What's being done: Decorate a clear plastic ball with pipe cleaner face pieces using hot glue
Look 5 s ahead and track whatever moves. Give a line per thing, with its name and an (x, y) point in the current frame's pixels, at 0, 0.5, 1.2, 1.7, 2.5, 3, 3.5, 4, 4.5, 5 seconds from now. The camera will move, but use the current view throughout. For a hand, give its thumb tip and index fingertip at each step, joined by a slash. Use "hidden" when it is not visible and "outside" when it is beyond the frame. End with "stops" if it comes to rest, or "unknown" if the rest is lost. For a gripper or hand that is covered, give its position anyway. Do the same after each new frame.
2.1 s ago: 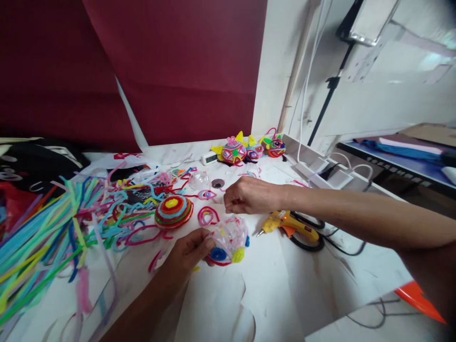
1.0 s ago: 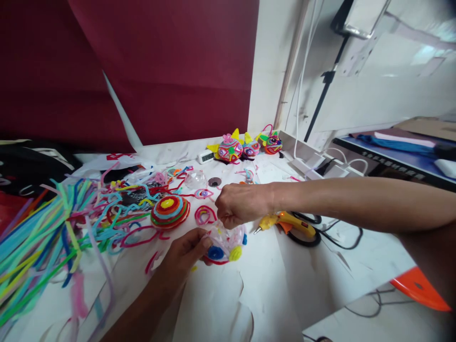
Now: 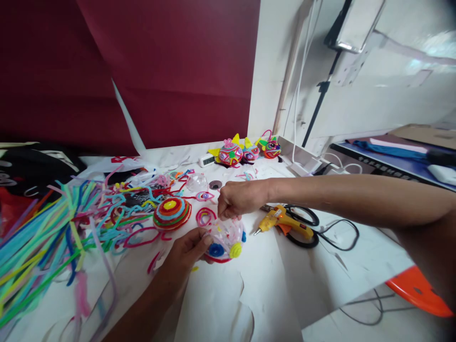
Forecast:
right hand: (226, 218)/(230, 224) (230, 217)/(233, 223) (229, 212)/(223, 217) (227, 216)/(230, 221) (223, 220)/(227, 223) (229, 211)/(227, 214) (239, 205)/(228, 208) (231, 217)/(237, 219) (238, 204)/(237, 208) (236, 214)/(228, 215)

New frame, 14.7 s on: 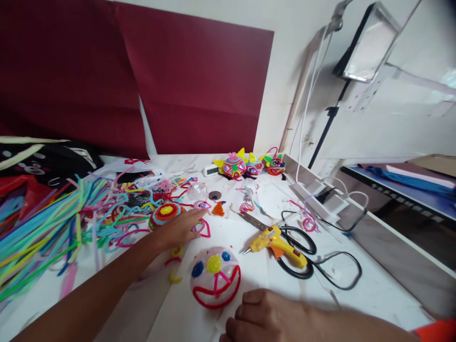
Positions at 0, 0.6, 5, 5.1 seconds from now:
left hand: (196, 233)/(206, 211) (202, 227)/(205, 218) (224, 198)/(225, 199) (218, 209)/(219, 208)

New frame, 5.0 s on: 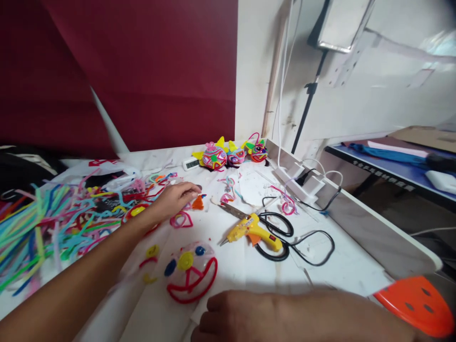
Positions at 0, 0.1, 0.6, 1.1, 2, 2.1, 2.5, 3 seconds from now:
clear plastic ball with pipe cleaner face: (190, 270) (190, 270) (190, 272) (192, 271) (185, 261) (181, 252) (183, 227) (179, 238)
left hand: (196, 194)/(200, 194) (189, 206)/(193, 205) (181, 289)/(181, 246) (190, 302)/(187, 245) (185, 280)/(175, 231) (184, 271)/(172, 224) (186, 242)/(176, 207) (185, 246)/(175, 218)

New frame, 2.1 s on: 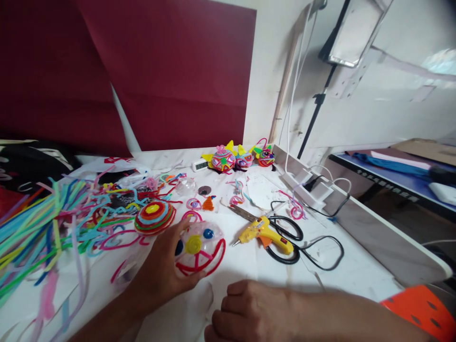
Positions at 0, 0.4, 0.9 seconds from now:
clear plastic ball with pipe cleaner face: (199, 249) (200, 225) (198, 235)
left hand: (198, 268)/(190, 221) (199, 240)/(192, 205) (199, 244)/(193, 216)
right hand: outside/(211, 338) (213, 331)/(209, 322) (219, 225)/(214, 215)

